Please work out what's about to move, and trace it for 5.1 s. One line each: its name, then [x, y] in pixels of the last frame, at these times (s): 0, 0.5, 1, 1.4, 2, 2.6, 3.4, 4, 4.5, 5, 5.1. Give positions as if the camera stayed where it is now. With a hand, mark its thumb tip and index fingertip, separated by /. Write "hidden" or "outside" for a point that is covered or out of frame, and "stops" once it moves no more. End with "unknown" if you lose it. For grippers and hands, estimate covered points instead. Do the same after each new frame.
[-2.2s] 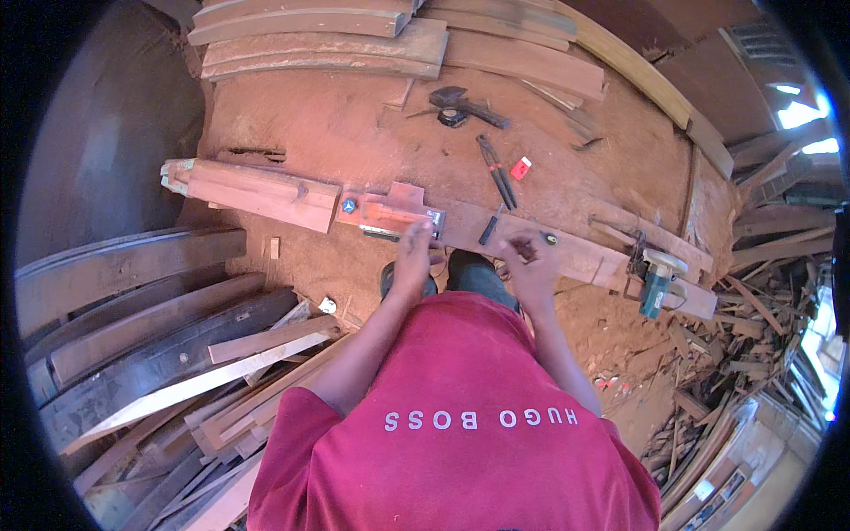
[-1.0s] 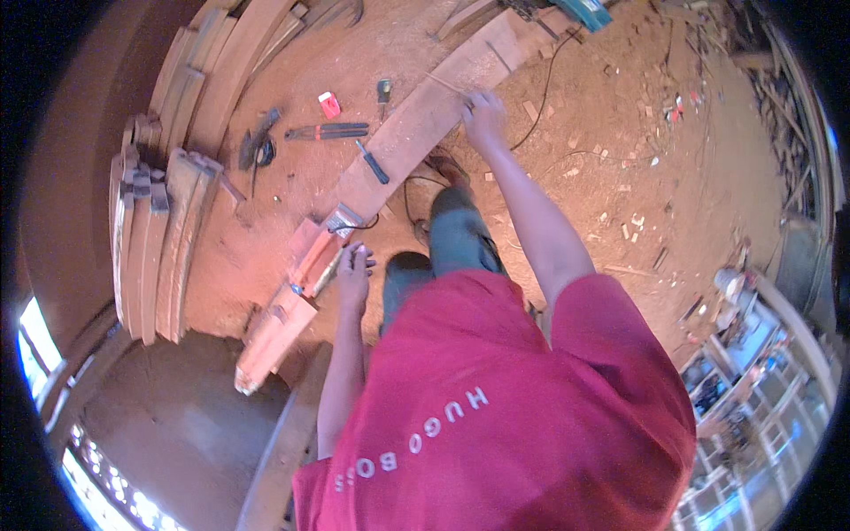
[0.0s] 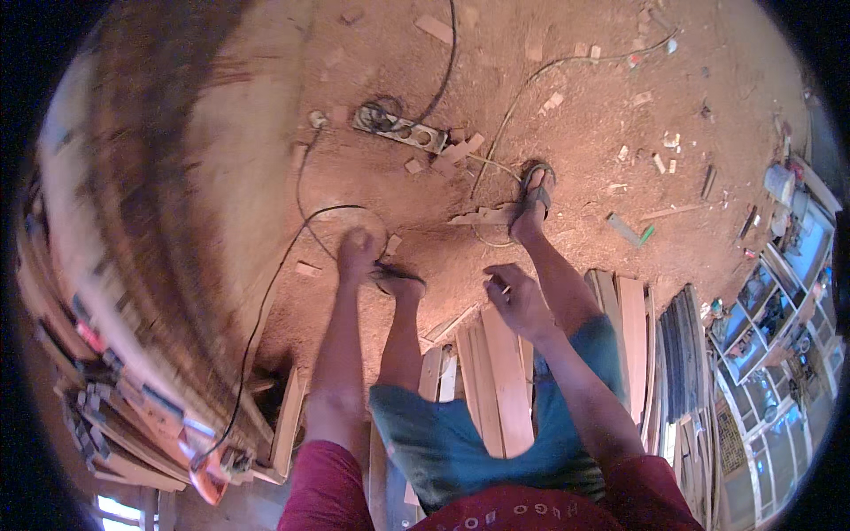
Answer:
orange electric planer: [210, 471] [210, 471] [210, 471] [210, 471] [210, 471] [210, 471] [210, 471] [210, 471] [214, 472] [216, 503] [216, 520]
white plug on black cord: [317, 119] [328, 115] [502, 216] [556, 188] [523, 208] [519, 249] [461, 270] [422, 249] hidden hidden hidden
white power strip: [400, 129] [400, 129] [400, 129] [400, 129] [433, 177] [446, 240] [448, 243] [447, 199] [378, 165] stops
left hand: [370, 235]/[361, 232] [332, 120]/[308, 121] [505, 254]/[498, 240] [358, 132]/[350, 105] [419, 191]/[396, 168] [444, 280]/[419, 255] [439, 288]/[429, 251] [433, 259]/[382, 220] [369, 463]/[360, 451] [461, 430]/[462, 417] [458, 419]/[456, 409]
right hand: [490, 287]/[489, 274] [516, 272]/[517, 255] [503, 242]/[494, 246] [559, 204]/[551, 203] [516, 235]/[526, 225] [504, 259]/[510, 239] [445, 267]/[458, 262] [442, 242]/[457, 225] [216, 482]/[197, 470] [187, 507]/[198, 487] [190, 523]/[201, 507]

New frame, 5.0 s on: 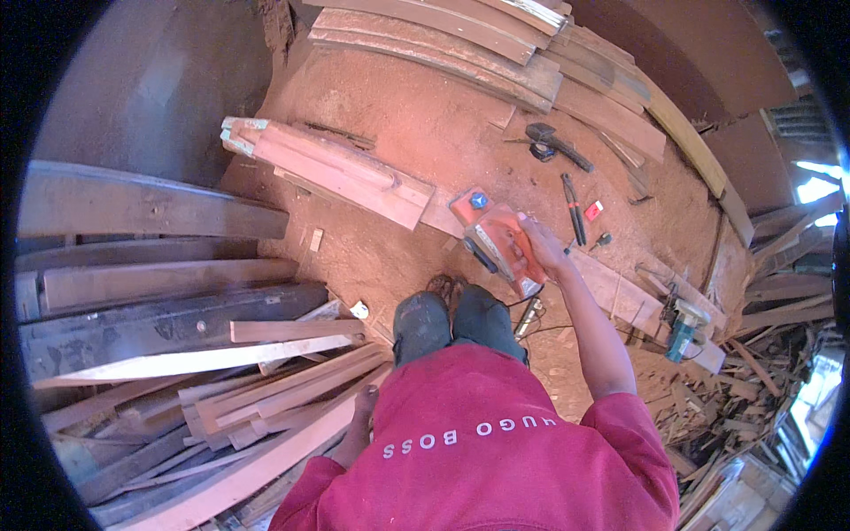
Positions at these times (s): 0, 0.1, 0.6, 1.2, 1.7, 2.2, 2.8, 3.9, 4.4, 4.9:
orange electric planer: [501, 243] [504, 244] [513, 233] [487, 226] [469, 214] [479, 219] [462, 216] [490, 215] stops
long black-handled screwdriver: [560, 258] [560, 258] [560, 258] [560, 258] [560, 258] [560, 258] [560, 258] [559, 255] [569, 232] [524, 166]
left hand: [374, 379]/[376, 376] [390, 375]/[389, 371] [400, 353]/[395, 351] [402, 371]/[400, 369] [436, 268]/[434, 261] [392, 196]/[387, 182] [366, 196]/[365, 191] [475, 164]/[472, 161] [465, 173]/[462, 168] [473, 180]/[477, 176]
right hand: [520, 215]/[513, 232] [524, 219]/[519, 240] [511, 235]/[523, 237] [482, 247]/[486, 214] [463, 232]/[468, 211] [492, 241]/[489, 214] [478, 237]/[475, 215] [546, 262]/[559, 263] [561, 243]/[567, 242] [524, 182]/[521, 170]

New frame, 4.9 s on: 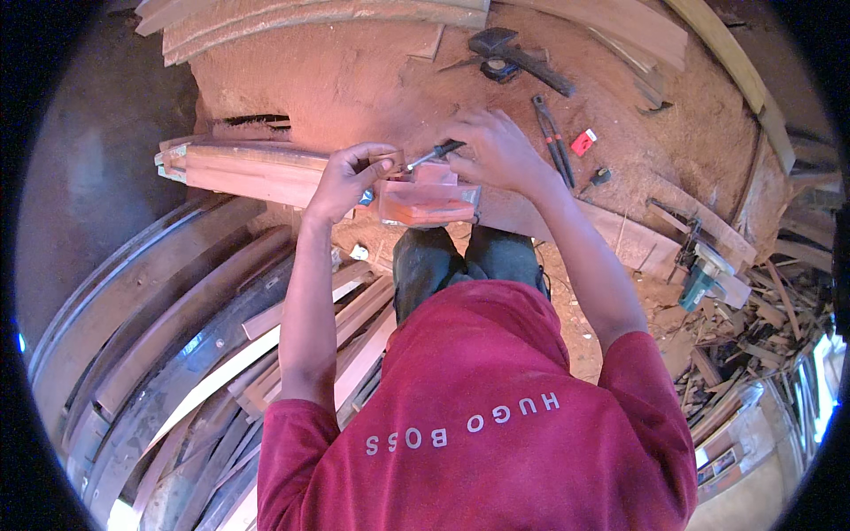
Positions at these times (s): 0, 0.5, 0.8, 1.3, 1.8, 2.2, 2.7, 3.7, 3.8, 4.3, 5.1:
long black-handled screwdriver: [437, 153] [418, 149] [433, 150] [431, 155] [431, 155] [427, 157] [426, 150] [420, 141] stops
left hand: [388, 167]/[394, 155] [390, 166]/[398, 153] [399, 168]/[404, 161] [401, 173]/[404, 166] [403, 173]/[405, 165] [401, 173]/[403, 168] [402, 171]/[405, 170] [405, 173]/[407, 170] [405, 173]/[408, 169] [405, 174]/[407, 169] [402, 185]/[409, 173]
right hand: [453, 161]/[447, 140] [436, 148]/[421, 132] [449, 152]/[431, 133] [447, 158]/[427, 139] [443, 149]/[429, 140] [439, 148]/[427, 142] [425, 134]/[421, 119] [415, 128]/[426, 114] [414, 127]/[425, 114] [415, 127]/[413, 114] [408, 122]/[421, 112]

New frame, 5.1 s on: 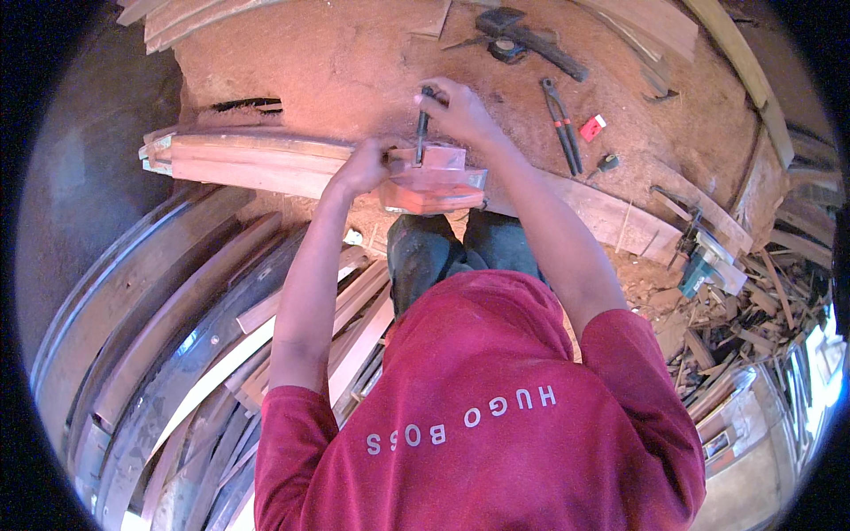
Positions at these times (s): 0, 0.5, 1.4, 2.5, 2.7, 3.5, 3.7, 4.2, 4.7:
left hand: [405, 169]/[412, 155] [407, 164]/[410, 153] [408, 163]/[414, 153] [402, 165]/[402, 141] [414, 188]/[402, 144] [438, 177]/[402, 146] [434, 169]/[399, 144] [418, 143]/[410, 128] [420, 140]/[407, 129]
right hand: [413, 102]/[426, 91] [419, 103]/[427, 93] [423, 101]/[428, 91] [426, 109]/[430, 92] [426, 107]/[430, 91] [426, 116]/[426, 97] [419, 112]/[434, 99] [408, 107]/[443, 104] [410, 110]/[424, 114]

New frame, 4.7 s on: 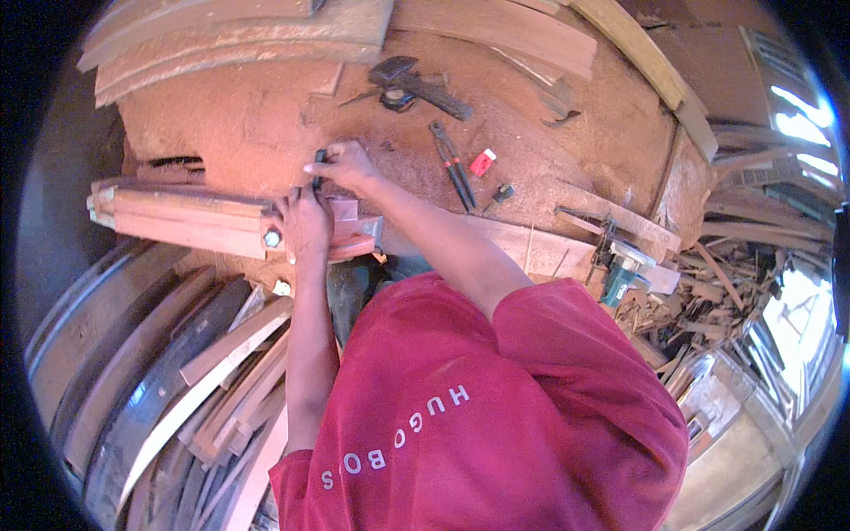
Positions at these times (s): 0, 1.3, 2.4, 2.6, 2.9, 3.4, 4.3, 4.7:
long black-handled screwdriver: [317, 173] [312, 183] [327, 195] stops
left hand: [318, 195]/[307, 186] [305, 235]/[279, 229] [337, 253]/[302, 201] stops
right hand: [308, 168]/[322, 171] [318, 176]/[306, 172] [337, 190]/[331, 183] [332, 195]/[326, 183] [332, 191]/[326, 183] [334, 193]/[336, 181] [328, 191]/[326, 183] [330, 193]/[329, 184]

